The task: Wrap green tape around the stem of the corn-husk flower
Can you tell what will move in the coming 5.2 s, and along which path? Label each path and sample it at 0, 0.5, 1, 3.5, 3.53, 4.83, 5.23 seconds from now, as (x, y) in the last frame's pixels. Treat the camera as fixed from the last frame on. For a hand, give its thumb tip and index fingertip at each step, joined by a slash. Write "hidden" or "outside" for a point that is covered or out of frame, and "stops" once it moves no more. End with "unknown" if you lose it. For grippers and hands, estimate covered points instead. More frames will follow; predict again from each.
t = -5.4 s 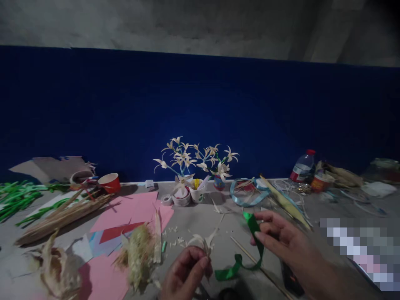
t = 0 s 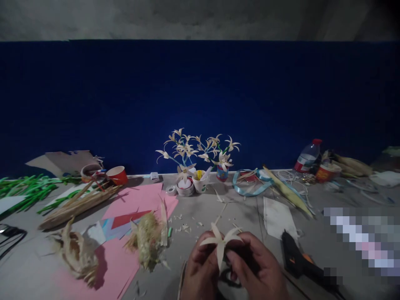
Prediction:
green tape strip: (229, 277) (229, 273) (229, 275) (228, 276) (228, 277) (226, 265) (226, 265)
left hand: (222, 247)/(223, 246) (222, 247)/(220, 246) (224, 248)/(221, 253) (220, 248)/(218, 247) (221, 249)/(219, 250) (219, 247)/(218, 241) (220, 249)/(216, 240)

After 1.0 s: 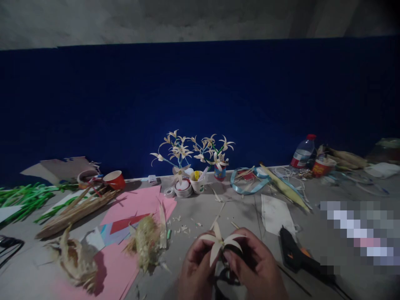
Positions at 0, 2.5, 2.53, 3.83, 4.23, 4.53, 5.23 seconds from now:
green tape strip: (225, 273) (224, 275) (224, 275) (222, 264) stops
left hand: (219, 247)/(218, 252) (216, 248)/(215, 247) (217, 248)/(215, 249) (215, 247)/(214, 241) (216, 248)/(213, 239) (218, 245)/(217, 245) (219, 247)/(215, 248)

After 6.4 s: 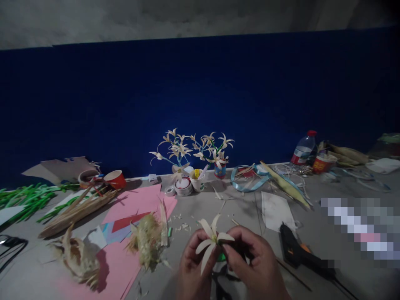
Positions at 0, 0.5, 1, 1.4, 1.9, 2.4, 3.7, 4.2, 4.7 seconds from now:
corn-husk flower with stem: (214, 239) (214, 240) (211, 244) (212, 240) (210, 247) (208, 247) (211, 245) stops
green tape strip: (222, 260) (221, 261) (224, 266) (237, 259) (235, 264) (229, 282) (240, 291) (239, 291) (235, 286)
left hand: (219, 243)/(216, 244) (217, 244)/(215, 245) (219, 249)/(219, 240) (219, 245)/(217, 242) (221, 245)/(218, 247) (217, 249)/(217, 250) (216, 254)/(212, 247) stops
right hand: (222, 246)/(225, 254) (221, 245)/(225, 256) (225, 251)/(222, 252) (227, 249)/(225, 258) (225, 254)/(226, 265) (218, 252)/(223, 254) (224, 254)/(227, 262) (223, 250)/(224, 256) (219, 257)/(224, 257)

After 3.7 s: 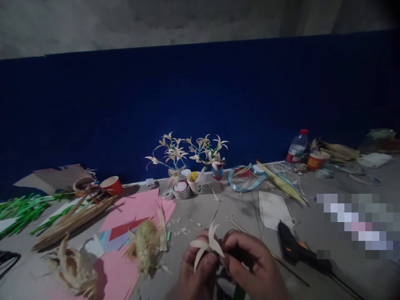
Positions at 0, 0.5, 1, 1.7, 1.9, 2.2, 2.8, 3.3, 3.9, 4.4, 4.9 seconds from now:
corn-husk flower with stem: (209, 247) (208, 243) (208, 244) (209, 242) (209, 243) (209, 245) (211, 238) stops
green tape strip: (238, 290) (236, 290) (233, 286) (240, 263) (242, 266) (243, 287) (240, 285) (242, 272) (240, 259) (240, 259) (225, 288)
left hand: (213, 255)/(210, 248) (214, 250)/(208, 249) (212, 252)/(212, 248) (215, 252)/(211, 248) (214, 254)/(210, 247) (215, 254)/(214, 249) (214, 250)/(209, 239) (217, 247)/(214, 239) (217, 249)/(216, 242) (215, 254)/(216, 248) (217, 249)/(218, 241)
right hand: (221, 255)/(225, 262) (220, 250)/(221, 256) (216, 258)/(222, 257) (221, 253)/(224, 252) (221, 253)/(228, 261) (219, 252)/(231, 263) (220, 249)/(228, 254) (223, 245)/(229, 260) (226, 250)/(227, 257) (225, 253)/(228, 261) (226, 252)/(229, 264)

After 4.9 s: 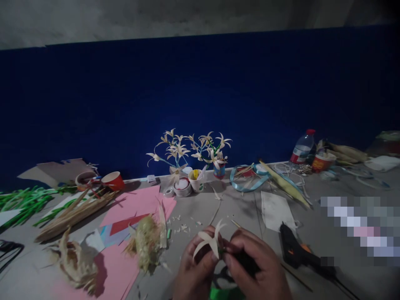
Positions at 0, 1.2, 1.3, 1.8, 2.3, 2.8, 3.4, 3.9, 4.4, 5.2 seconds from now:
corn-husk flower with stem: (211, 242) (211, 242) (212, 243) (211, 236) (208, 236) (208, 244) (207, 251) (208, 250) (209, 245) (207, 255)
green tape strip: (226, 292) (225, 289) (236, 280) (222, 281) (219, 285) (219, 288) (219, 296) (219, 294) (222, 295) (220, 287)
left hand: (219, 251)/(219, 243) (218, 247)/(217, 241) (217, 248)/(217, 238) (219, 245)/(216, 240) (211, 245)/(210, 240) (213, 251)/(210, 237) (215, 263)/(214, 259) (214, 262)/(214, 261) (214, 257)/(214, 252) (215, 266)/(222, 253)
right hand: (228, 254)/(231, 267) (228, 252)/(226, 260) (227, 253)/(228, 261) (230, 250)/(225, 257) (226, 255)/(219, 263) (227, 258)/(223, 268) (223, 257)/(227, 266) (228, 265)/(227, 270) (226, 264)/(225, 262) (218, 261)/(220, 279)

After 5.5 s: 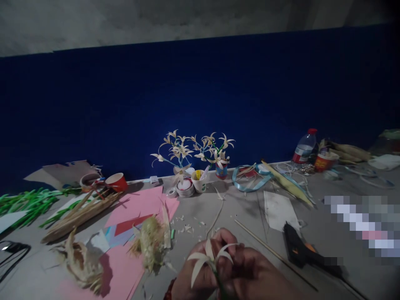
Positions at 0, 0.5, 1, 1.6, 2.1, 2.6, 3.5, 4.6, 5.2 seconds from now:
corn-husk flower with stem: (211, 260) (219, 250) (213, 247) (213, 237) (214, 235) (214, 239) (216, 245) (214, 240) (214, 244)
green tape strip: (225, 287) (222, 289) (222, 291) (223, 286) (224, 284) (237, 293) (224, 265) (235, 283) (234, 275)
left hand: (222, 273)/(228, 261) (222, 268)/(228, 247) (217, 257)/(221, 248) (220, 252)/(220, 249) (220, 250)/(215, 248) (223, 253)/(219, 247) (222, 259)/(228, 242) (216, 248)/(213, 237) (220, 255)/(218, 248)

